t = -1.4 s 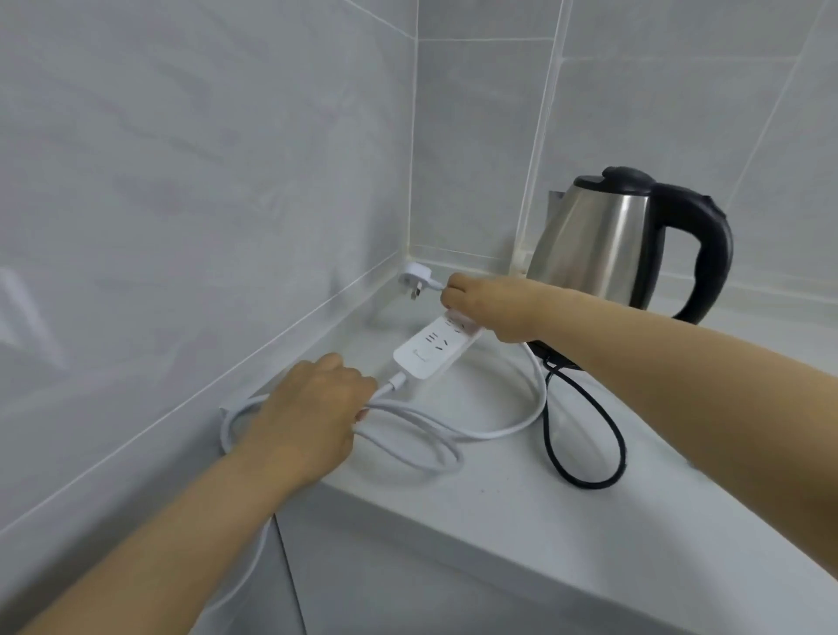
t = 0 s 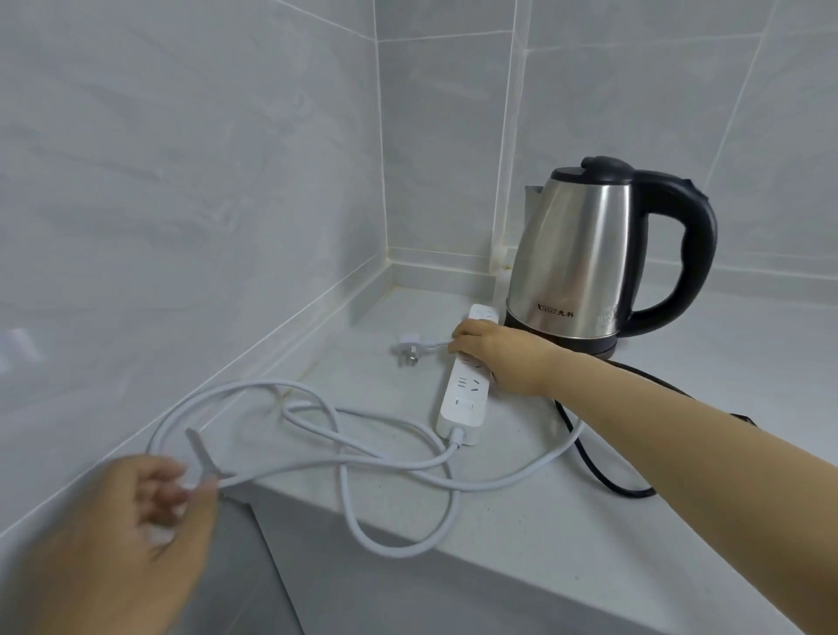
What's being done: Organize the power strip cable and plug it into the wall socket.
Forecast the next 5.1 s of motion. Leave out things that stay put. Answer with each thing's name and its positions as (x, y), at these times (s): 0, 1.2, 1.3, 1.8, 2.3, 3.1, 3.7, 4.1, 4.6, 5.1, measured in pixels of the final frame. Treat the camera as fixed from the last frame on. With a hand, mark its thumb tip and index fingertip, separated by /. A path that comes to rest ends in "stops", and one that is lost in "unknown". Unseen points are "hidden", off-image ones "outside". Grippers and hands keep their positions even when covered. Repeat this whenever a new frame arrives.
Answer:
white power strip with cable: (469, 377) (463, 381) (464, 381) (444, 390) (445, 395) (401, 367) (396, 365) (393, 362) (394, 359) (392, 366)
white power strip plug: (409, 347) (479, 301) (479, 301) (441, 305) (458, 310) (446, 296) (453, 303) (451, 307) (485, 268) (462, 217)
left hand: (231, 480)/(189, 465) (459, 418)/(358, 371) (453, 435)/(358, 369) (349, 384)/(334, 340) (412, 383)/(359, 339) (345, 375)/(349, 349) (344, 384)/(340, 353) (383, 413)/(358, 362) (374, 408)/(357, 364) (373, 414)/(360, 381)
right hand: (485, 363)/(449, 348) (450, 367)/(467, 344) (450, 364)/(473, 340) (420, 385)/(446, 335) (430, 370)/(453, 351) (413, 349)/(428, 334) (400, 361)/(429, 328) (397, 352)/(420, 326) (458, 324)/(493, 301) (456, 236)/(435, 239)

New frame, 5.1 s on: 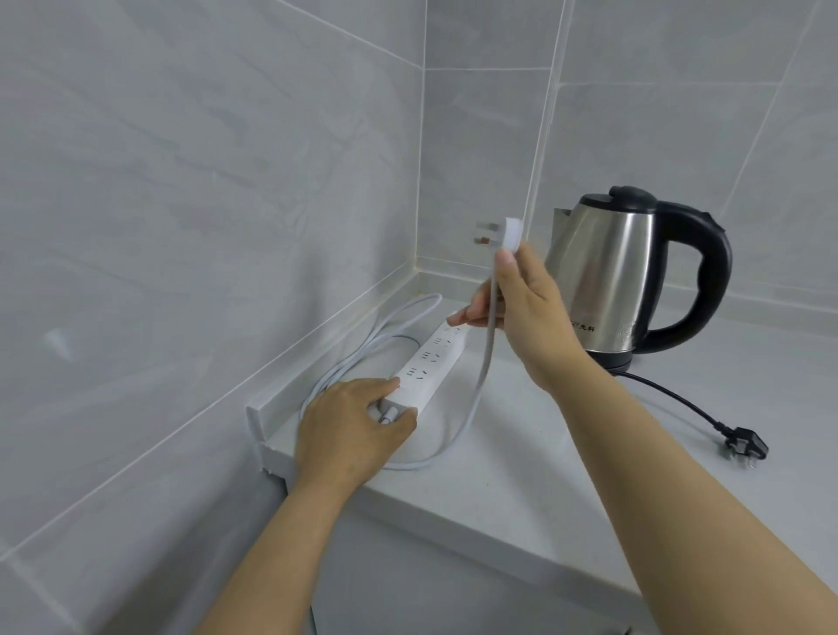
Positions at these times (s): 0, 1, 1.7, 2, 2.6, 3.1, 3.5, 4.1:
white power strip with cable: (429, 364) (453, 362) (463, 359) (466, 358) (470, 361) (461, 353) stops
white power strip plug: (508, 234) (478, 244) (470, 258) (477, 267) (475, 254) (314, 12) outside outside
left hand: (411, 407)/(398, 376) (440, 403)/(415, 373) (460, 396)/(431, 404) (462, 398)/(435, 377) (453, 374)/(450, 404) (367, 276)/(390, 250) (275, 122)/(303, 114) (275, 82)/(289, 80)
right hand: (502, 251)/(481, 252) (471, 264)/(464, 211) (465, 276)/(464, 244) (472, 285)/(471, 253) (468, 276)/(468, 240) (324, 64)/outside outside outside

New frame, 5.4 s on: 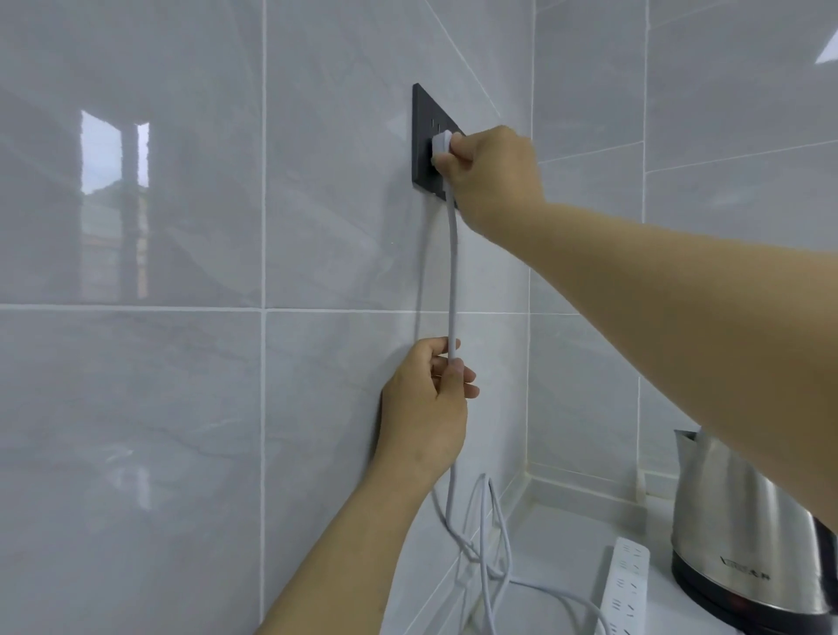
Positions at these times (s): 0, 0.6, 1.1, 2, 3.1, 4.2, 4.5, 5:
white power strip with cable: (626, 592) (626, 592) (626, 592) (626, 592) (626, 592) (626, 592) (642, 614) (650, 613)
left hand: (455, 356)/(469, 342) (446, 352)/(462, 341) (446, 355)/(460, 341) (466, 448)/(457, 416) (518, 629)/(507, 621) (508, 630)/(495, 587) (516, 609)/(470, 553) outside/(546, 603)
right hand: (448, 154)/(469, 179) (455, 201)/(464, 193) (466, 200)/(464, 183) (573, 534)/(547, 481) outside outside outside outside

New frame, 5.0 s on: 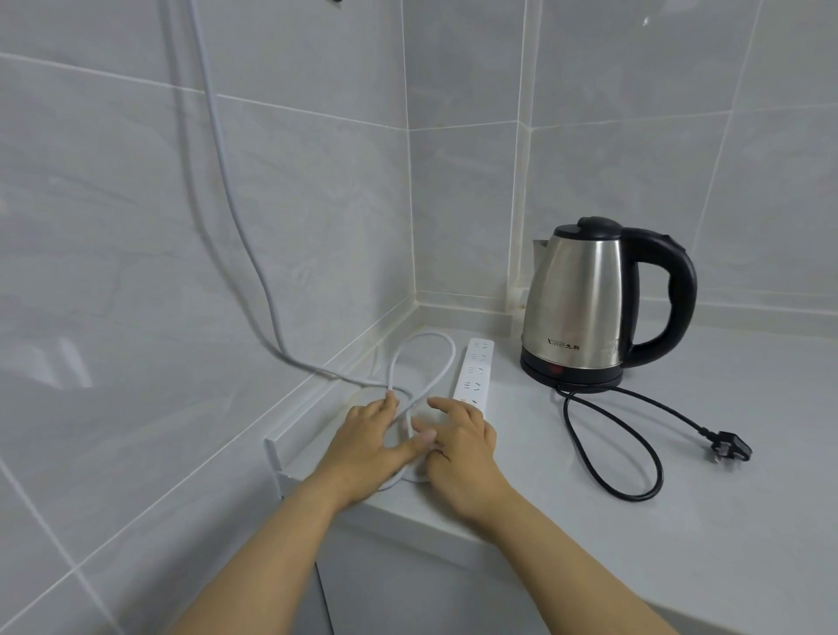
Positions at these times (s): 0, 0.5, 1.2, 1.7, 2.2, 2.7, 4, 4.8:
white power strip with cable: (471, 384) (471, 386) (463, 397) (463, 397) (463, 397) (463, 397) (469, 400) (447, 394)
left hand: (432, 431)/(399, 392) (407, 437)/(402, 384) (410, 430)/(404, 402) (407, 429)/(413, 403) (385, 411)/(389, 375) (387, 416)/(394, 379) (393, 434)/(399, 402) (439, 448)/(425, 398)
right hand: (438, 448)/(407, 425) (444, 421)/(469, 385) (438, 385)/(456, 372) (422, 385)/(410, 352) (398, 388)/(404, 392) (437, 328)/(416, 352) (448, 413)/(478, 376) (448, 402)/(460, 378)

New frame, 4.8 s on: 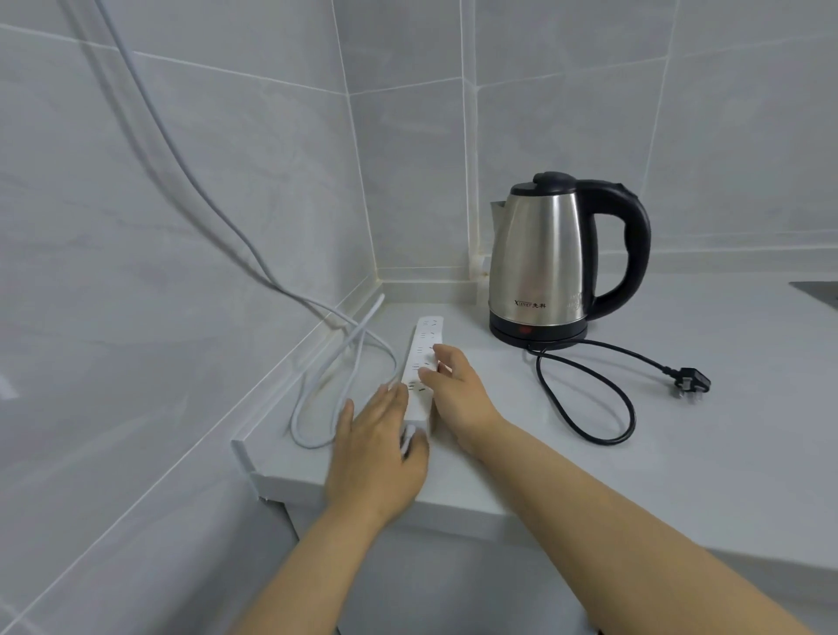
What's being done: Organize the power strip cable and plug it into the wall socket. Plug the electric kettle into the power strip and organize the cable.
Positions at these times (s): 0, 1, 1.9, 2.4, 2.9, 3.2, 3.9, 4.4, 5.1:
black kettle plug with cord: (691, 381) (691, 381) (691, 381) (691, 381) (677, 374) (661, 374) (591, 378) (549, 415) (470, 340)
left hand: (420, 422)/(399, 374) (406, 410)/(390, 365) (418, 410)/(392, 374) (410, 413)/(394, 394) (410, 414)/(396, 395) (411, 414)/(395, 395) (412, 413)/(396, 395) (419, 410)/(394, 403) (404, 411)/(387, 400)
right hand: (424, 375)/(433, 349) (413, 388)/(418, 360) (439, 382)/(425, 356) (577, 361)/(554, 351) (666, 396)/(657, 361) (660, 391)/(631, 358) (578, 411)/(554, 361) (546, 456)/(521, 410) (449, 327)/(453, 346)

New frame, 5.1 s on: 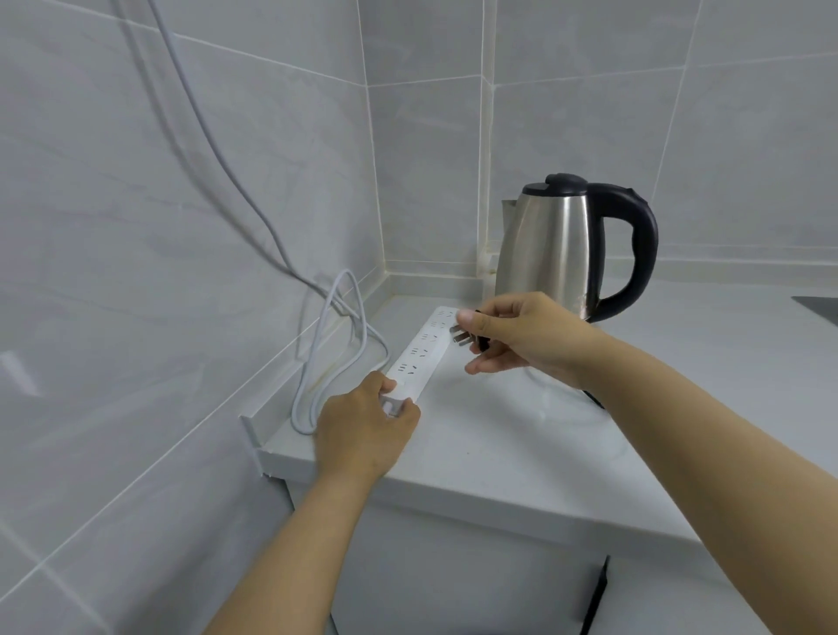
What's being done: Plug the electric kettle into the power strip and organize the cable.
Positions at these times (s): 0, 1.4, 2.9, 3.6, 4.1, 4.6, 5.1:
black kettle plug with cord: (477, 333) (369, 223) (402, 350) (411, 355) (410, 358) (408, 365) (408, 365)
left hand: (407, 399)/(391, 388) (416, 389)/(394, 381) (414, 389)/(380, 351) (417, 390)/(394, 334) (417, 388)/(395, 336) (415, 384)/(393, 338) (419, 387)/(405, 343)
right hand: (457, 318)/(459, 337) (361, 230)/(382, 221) (402, 353)/(409, 347) (444, 370)/(405, 348) (442, 381)/(407, 351) (433, 380)/(404, 358) (431, 377)/(410, 361)

